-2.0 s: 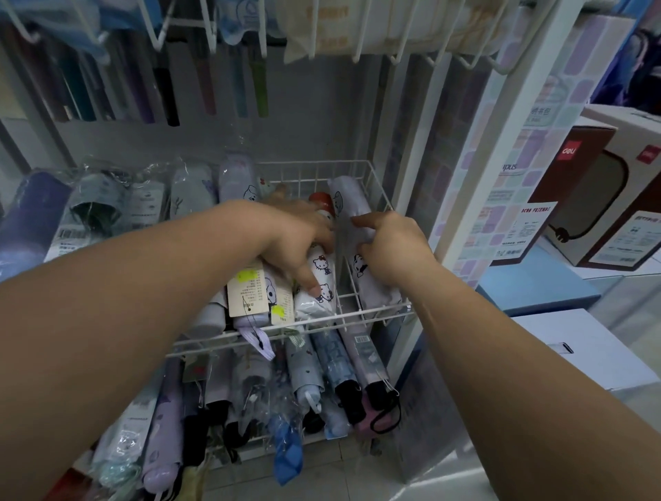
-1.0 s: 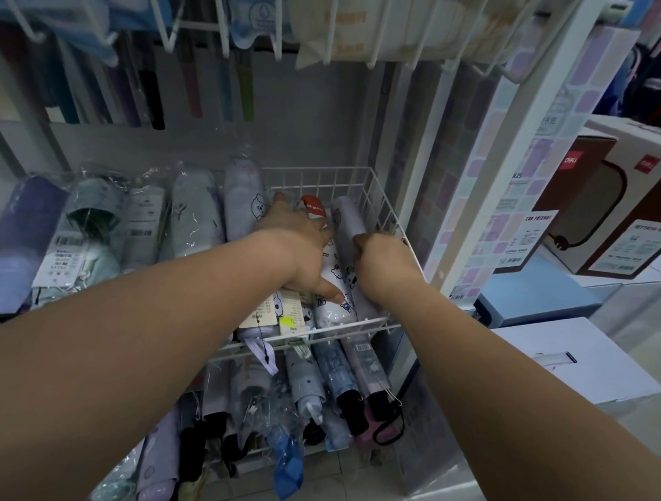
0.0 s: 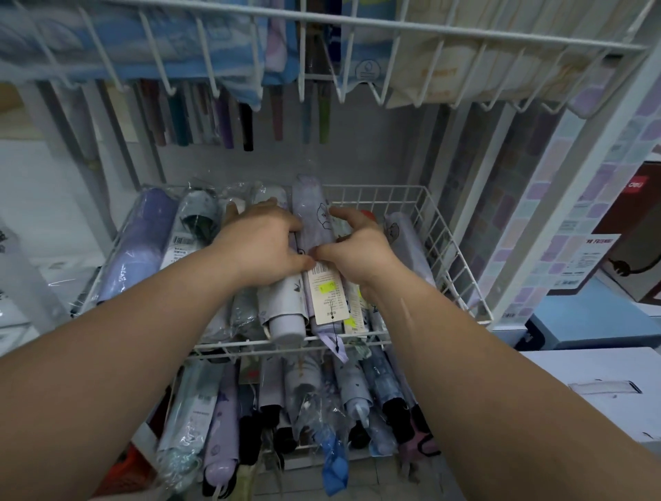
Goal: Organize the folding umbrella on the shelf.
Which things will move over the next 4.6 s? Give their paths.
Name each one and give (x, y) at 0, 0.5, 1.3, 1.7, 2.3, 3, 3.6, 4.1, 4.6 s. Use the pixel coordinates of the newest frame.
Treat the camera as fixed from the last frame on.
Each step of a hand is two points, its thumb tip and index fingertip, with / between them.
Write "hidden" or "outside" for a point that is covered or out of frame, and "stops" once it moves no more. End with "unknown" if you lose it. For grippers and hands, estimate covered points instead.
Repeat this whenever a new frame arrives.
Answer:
lavender folding umbrella with paper tag: (318, 253) (402, 243) (431, 258) (429, 265) (428, 245) stops
light grey folding umbrella: (279, 284) (279, 284) (279, 284) (279, 284) (282, 270) (376, 249) (397, 263) (401, 262) (392, 220)
green patterned folding umbrella with white label: (191, 232) (191, 232) (191, 232) (191, 232) (191, 232) (191, 232) (191, 232) (191, 232) (179, 269)
left hand: (320, 261)/(304, 237) (396, 280)/(378, 201) (422, 262)/(426, 257) (406, 270)/(415, 264) (260, 236)/(266, 210) (384, 251)/(362, 206) (406, 293)/(399, 244) (411, 283)/(391, 238) (201, 220)/(203, 201)
right hand: (313, 255)/(327, 211) (388, 232)/(396, 195) (437, 262)/(428, 255) (432, 263)/(428, 259) (281, 243)/(289, 226) (376, 228)/(382, 208) (394, 260)/(398, 249) (412, 254)/(407, 231) (242, 235)/(247, 222)

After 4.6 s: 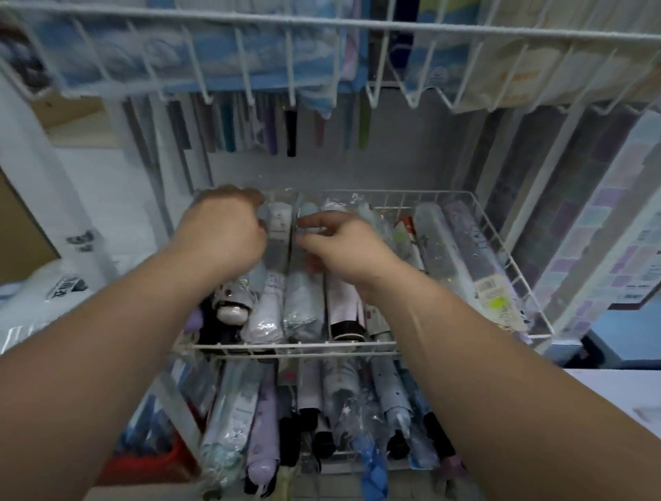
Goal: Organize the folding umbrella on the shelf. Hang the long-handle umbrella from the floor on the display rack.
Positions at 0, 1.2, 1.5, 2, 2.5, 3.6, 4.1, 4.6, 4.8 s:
green patterned folding umbrella with white label: (240, 271) (428, 261) (417, 278) (417, 303) (417, 303) (417, 303) (417, 303) hidden hidden
purple folding umbrella: (192, 318) (192, 318) (192, 318) (192, 318) (212, 259) (202, 257) (232, 255) hidden hidden
left hand: (256, 224)/(257, 205) (428, 269)/(406, 239) (411, 291)/(398, 252) (304, 251)/(304, 237) (213, 253)/(211, 229) (238, 239)/(225, 206) (472, 284)/(456, 249) outside outside
right hand: (295, 238)/(298, 227) (419, 249)/(426, 216) (409, 265)/(414, 250) (355, 229)/(361, 218) (229, 254)/(225, 237) (317, 218)/(308, 204) (558, 284)/(550, 277) outside outside

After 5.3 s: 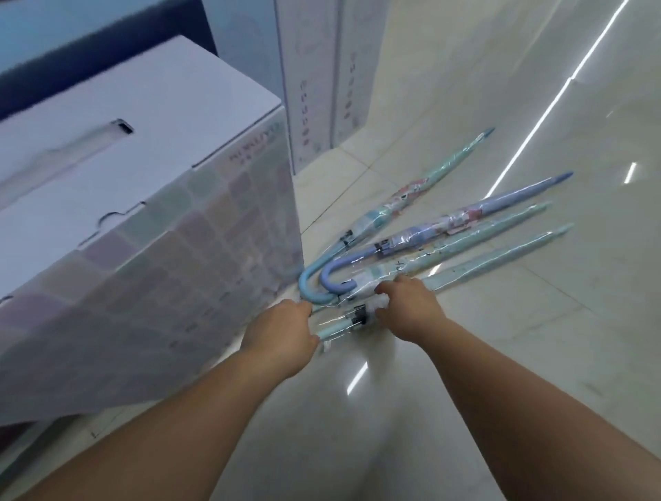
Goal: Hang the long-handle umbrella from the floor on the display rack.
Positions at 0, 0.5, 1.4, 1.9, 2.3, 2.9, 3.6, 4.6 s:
mint green long-handle umbrella: (436, 282) (432, 298) (414, 386) hidden hidden hidden hidden hidden
left hand: (319, 335)/(309, 318) (291, 353)/(296, 353) (238, 416)/(237, 358) unknown
right hand: (376, 308)/(376, 288) (392, 322)/(382, 313) (402, 387)/(402, 379) unknown

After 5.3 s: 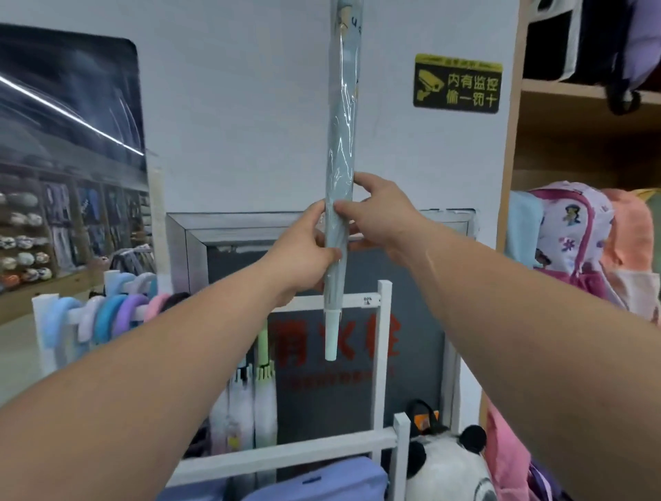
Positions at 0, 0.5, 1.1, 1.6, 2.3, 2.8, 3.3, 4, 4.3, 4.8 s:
mint green long-handle umbrella: (346, 52) (333, 24) (308, 81) (304, 128) (284, 182) (288, 210) (298, 248) (298, 277) (294, 301) (297, 339)
left hand: (338, 251)/(346, 206) (326, 194)/(322, 151) (304, 242)/(301, 204) (289, 241)/(292, 230) (293, 240)/(278, 200) (299, 272)/(291, 231) (301, 220)/(296, 214) (299, 253)/(295, 241) (301, 282)/(301, 270) (290, 253)/(294, 247)
right hand: (337, 206)/(337, 179) (321, 163)/(319, 138) (300, 192)/(300, 177) (293, 237)/(299, 219) (292, 273)/(291, 258) (288, 214)/(285, 213) (296, 254)/(289, 249) (309, 231)/(297, 229) (292, 245)/(287, 239) (289, 279)/(295, 280)

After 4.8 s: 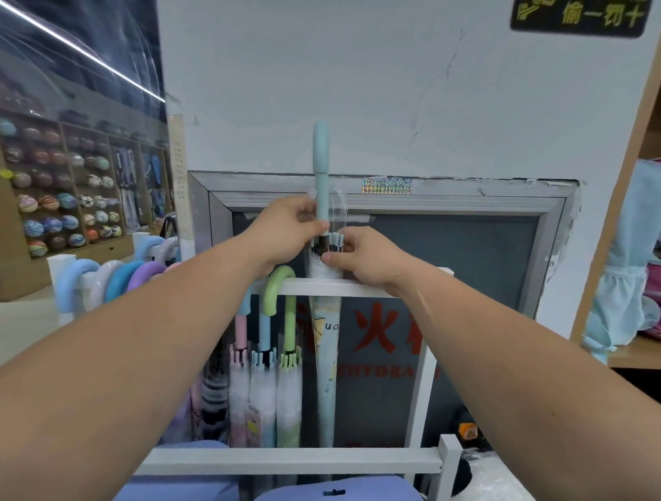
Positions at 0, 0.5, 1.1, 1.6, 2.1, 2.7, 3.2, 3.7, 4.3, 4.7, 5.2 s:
mint green long-handle umbrella: (326, 329) (318, 357) (321, 391) (316, 414) (317, 421) (317, 407) stops
left hand: (325, 224)/(330, 218) (329, 267)/(329, 268) (305, 234)/(311, 232) (312, 260)/(317, 263) (311, 270)/(313, 264) (422, 387)/(398, 349) outside unknown
right hand: (322, 256)/(329, 258) (336, 189)/(327, 193) (317, 240)/(317, 232) (296, 288)/(302, 275) (301, 300)/(316, 283) (484, 406)/(470, 360) outside unknown

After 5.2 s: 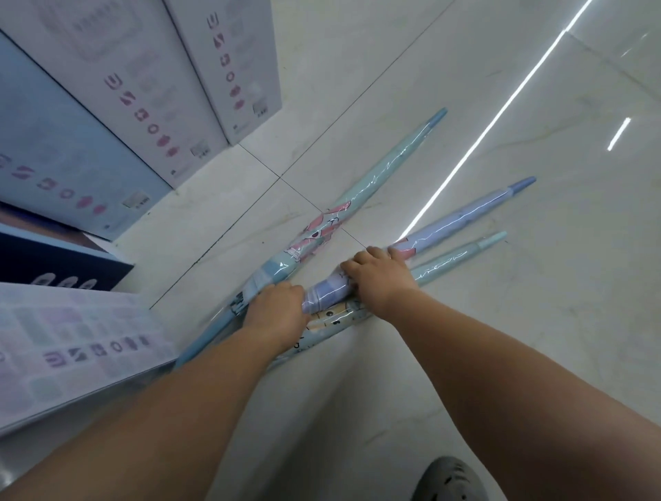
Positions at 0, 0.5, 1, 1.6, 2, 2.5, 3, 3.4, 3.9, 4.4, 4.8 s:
periwinkle blue long-handle umbrella: (372, 269) (419, 269) hidden hidden hidden hidden hidden hidden hidden hidden hidden
left hand: (309, 310)/(300, 302) (334, 302)/(330, 283) unknown
right hand: (360, 284)/(345, 266) (408, 278)/(398, 265) unknown

